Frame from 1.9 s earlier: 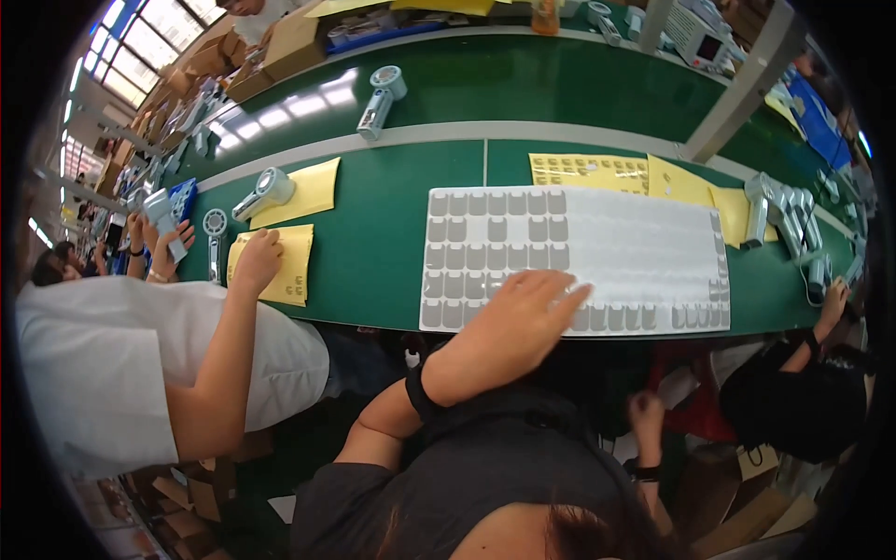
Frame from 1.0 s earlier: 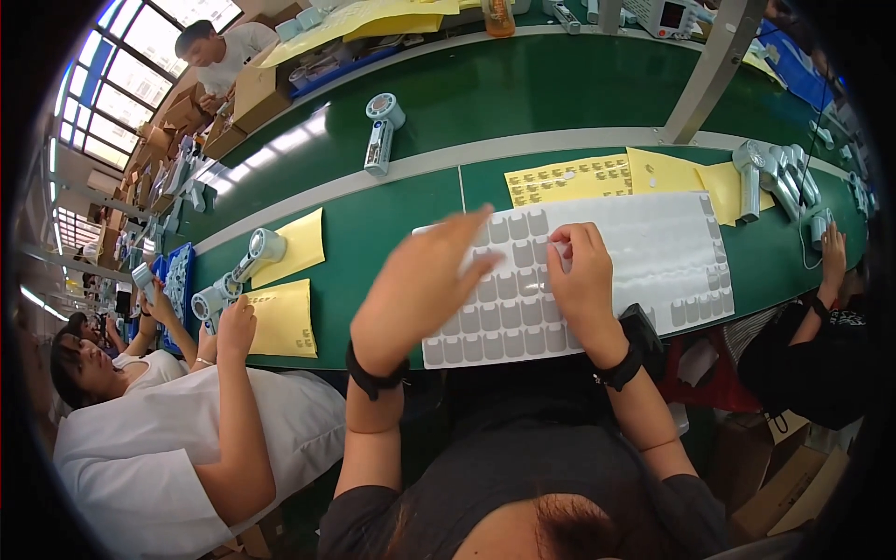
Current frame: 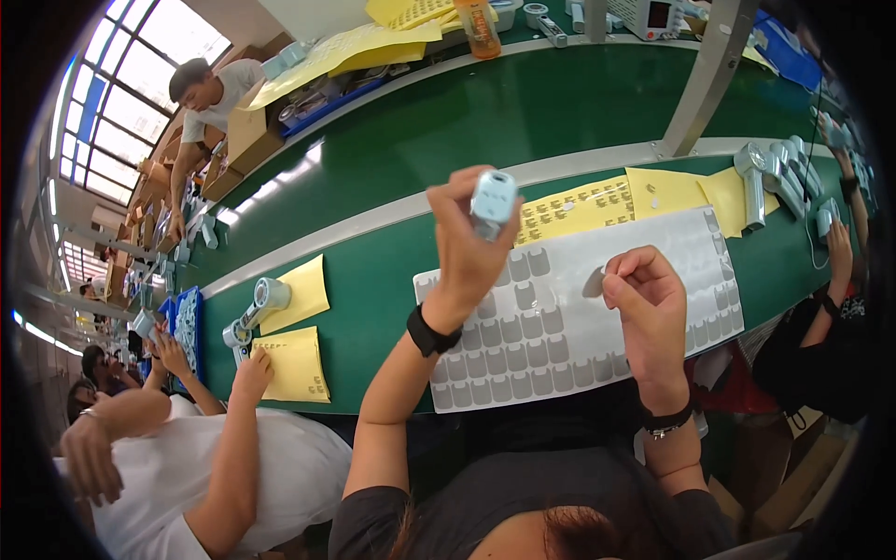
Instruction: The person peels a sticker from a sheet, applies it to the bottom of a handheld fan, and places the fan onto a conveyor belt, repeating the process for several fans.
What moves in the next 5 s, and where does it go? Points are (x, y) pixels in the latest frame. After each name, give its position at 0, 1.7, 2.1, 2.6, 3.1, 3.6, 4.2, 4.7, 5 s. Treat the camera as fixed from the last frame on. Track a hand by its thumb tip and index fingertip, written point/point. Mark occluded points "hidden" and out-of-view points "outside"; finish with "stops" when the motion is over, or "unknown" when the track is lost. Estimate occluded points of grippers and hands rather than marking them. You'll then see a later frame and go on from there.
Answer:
light blue handheld fan: (491, 203) (576, 248) (560, 142) (504, 108) (523, 102) stops
gray sticker: (594, 283) (569, 283) (552, 147) hidden hidden hidden hidden hidden hidden
gray sticker: hidden hidden hidden hidden (552, 321) (573, 296) (578, 293) stops
left hand: (517, 200)/(480, 176) (572, 272)/(578, 240) (547, 156)/(558, 122) (497, 127)/(518, 110) (507, 157)/(523, 133) (574, 261)/(585, 254) (526, 191)/(529, 186) (287, 210)/(271, 213) (303, 203)/(289, 209)
right hand: (602, 281)/(615, 271) (582, 274)/(623, 241) (558, 312)/(569, 285) (570, 313)/(563, 297) (556, 320)/(558, 315) (582, 305)/(585, 295) (590, 306)/(591, 297) (586, 299)/(586, 293) (588, 294)/(589, 288)

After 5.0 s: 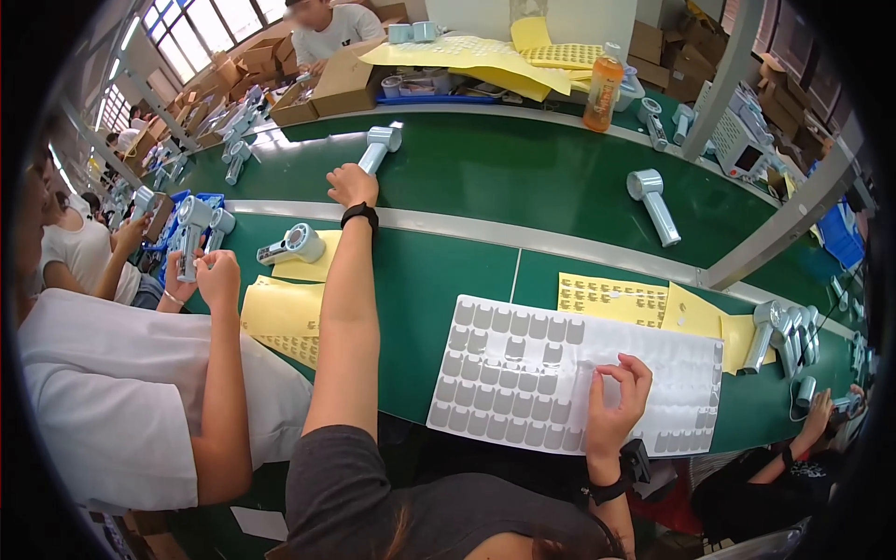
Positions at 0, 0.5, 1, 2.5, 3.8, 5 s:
light blue handheld fan: (377, 148) (573, 212) (642, 323) (627, 319) (612, 290) (652, 187)
gray sticker: (591, 367) (600, 373) (649, 363) (633, 344) (635, 304) hidden
left hand: (368, 175)/(351, 173) (567, 213)/(560, 172) (625, 357)/(657, 316) (629, 358)/(656, 327) (628, 328)/(647, 284) (597, 342)/(614, 312)
right hand: (600, 377)/(604, 372) (599, 381)/(605, 378) (659, 363)/(685, 338) (649, 347)/(685, 338) (650, 383)/(648, 388) (578, 424)/(590, 396)

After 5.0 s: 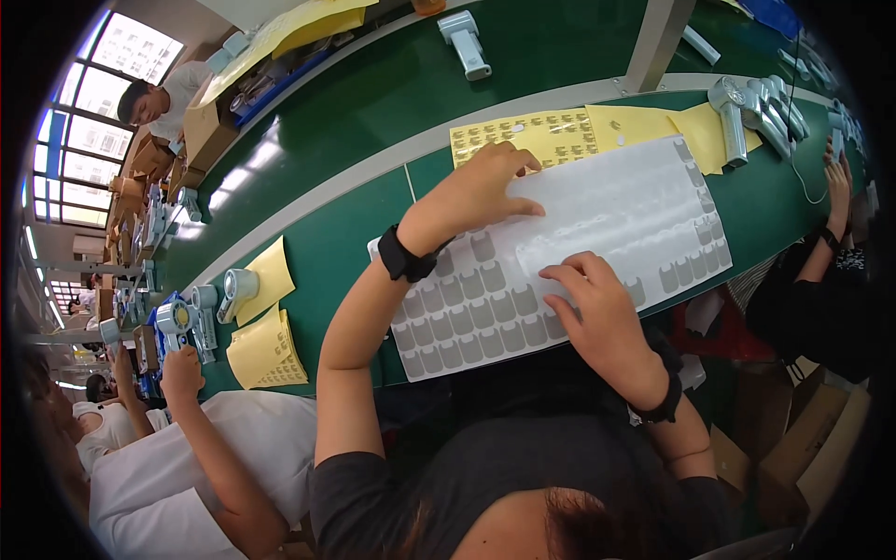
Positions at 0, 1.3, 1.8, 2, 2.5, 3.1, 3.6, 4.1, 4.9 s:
light blue handheld fan: hidden (233, 186) (233, 186) (233, 186) (233, 186) (233, 186) (233, 186) (249, 153) (419, 118)
gray sticker: (554, 326) (505, 308) (552, 286) (575, 271) (605, 261) (584, 253) (586, 245) (584, 240) (594, 233)
left hand: (533, 209)/(536, 168) (535, 225)/(533, 175) (528, 226)/(530, 178) (524, 227)/(525, 178) (535, 221)/(531, 176) (553, 197)/(528, 179) (557, 194)/(530, 178) (298, 146)/(270, 153) (522, 137)/(463, 109)
right hand: (553, 308)/(548, 272) (528, 305)/(528, 299) (561, 289)/(567, 276) (578, 284)/(584, 272) (603, 268)/(611, 259) (592, 256)/(598, 248) (596, 252)/(601, 247) (597, 245)/(600, 242) (602, 247)/(612, 235)

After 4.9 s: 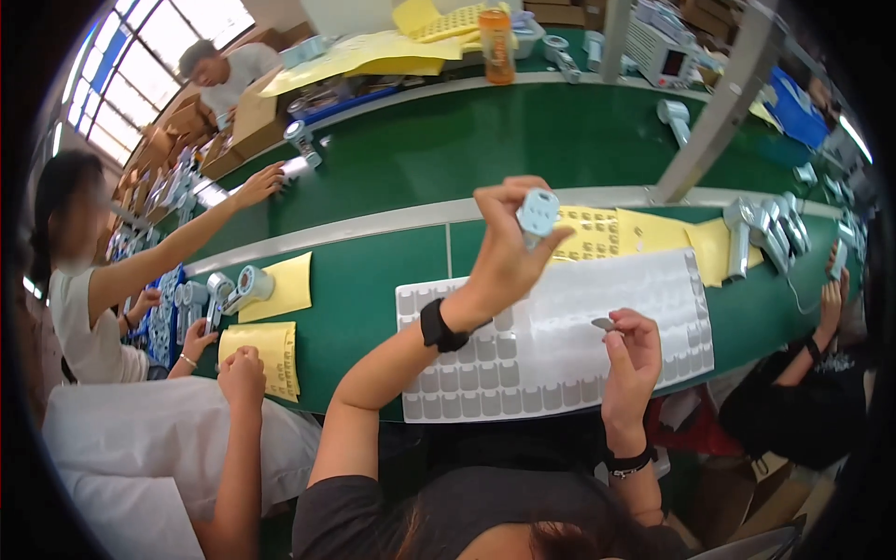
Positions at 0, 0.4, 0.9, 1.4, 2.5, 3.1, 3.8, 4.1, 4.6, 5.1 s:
light blue handheld fan: (535, 217) (587, 268) (573, 264) hidden (597, 254) (611, 254) (490, 147) (543, 153) stops
gray sticker: (603, 323) (608, 299) (578, 288) (575, 287) (570, 279) (570, 280) hidden hidden hidden hidden
left hand: (564, 230)/(525, 195) (583, 287)/(577, 245) (583, 295)/(580, 252) unknown
right hand: (607, 337)/(618, 327) (616, 295)/(630, 283) (585, 283)/(623, 249) (582, 283)/(621, 251) (593, 259)/(588, 253) (634, 288)/(616, 275) (557, 352)/(561, 323) (587, 385)/(583, 374) (595, 392)/(585, 381) (594, 390)/(586, 381)

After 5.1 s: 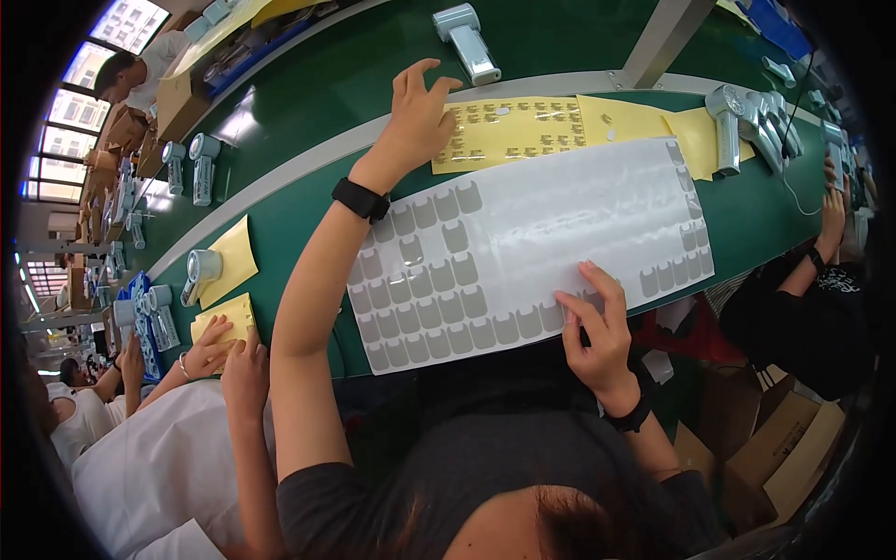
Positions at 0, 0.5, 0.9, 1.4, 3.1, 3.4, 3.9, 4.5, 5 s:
light blue handheld fan: (203, 168) (203, 168) (211, 153) (233, 127) (559, 232) (555, 227) (499, 205) (353, 53) (446, 36)
light blue handheld fan: hidden hidden hidden hidden hidden hidden hidden (194, 163) (203, 141)
gray sticker: hidden hidden hidden (573, 315) (573, 263) (569, 259) (565, 238) hidden hidden
left hand: (446, 114)/(460, 85) (296, 108)/(279, 102) (233, 174)/(218, 182) (238, 95)/(229, 105) (566, 252)/(583, 213) (573, 266)/(582, 213) (572, 254)/(578, 201) (449, 88)/(451, 70) (207, 166)/(188, 168)
right hand: (580, 309)/(570, 300) (580, 312)/(576, 303) (574, 313)/(574, 304) (568, 312)/(575, 310) (583, 259)/(642, 211) (584, 257)/(638, 211) (616, 232)/(601, 206) (594, 249)/(595, 242) (644, 271)/(645, 260)

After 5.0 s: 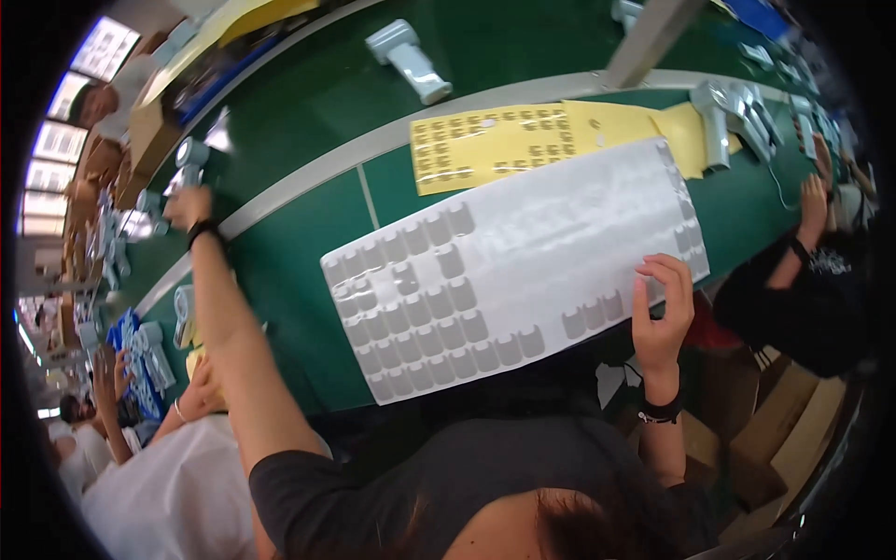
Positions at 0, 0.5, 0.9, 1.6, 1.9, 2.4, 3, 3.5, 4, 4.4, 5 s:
light blue handheld fan: (188, 165) (202, 148) (300, 109) (589, 256) (585, 260) (583, 261) (579, 262) (580, 259) (569, 243) (487, 84) (401, 53)
gray sticker: hidden (629, 302) (628, 301) (643, 306) (606, 294) (601, 293) (597, 295) (596, 291) (548, 258) hidden hidden
left hand: (193, 190)/(174, 193) (199, 161)/(178, 172) (267, 73)/(251, 78) (578, 271)/(608, 232) (573, 275)/(608, 241) (575, 276)/(608, 239) (576, 278)/(604, 243) (587, 309)/(604, 242) (572, 258)/(571, 236) (500, 93)/(489, 88) (445, 90)/(456, 65)
right hand: (642, 279)/(643, 268) (630, 303)/(626, 295) (630, 306)/(626, 296) (638, 304)/(654, 281) (623, 288)/(656, 231) (620, 287)/(656, 235) (611, 293)/(651, 240) (604, 291)/(657, 251) (624, 274)/(624, 253) (628, 314)/(610, 298) (611, 316)/(611, 313)

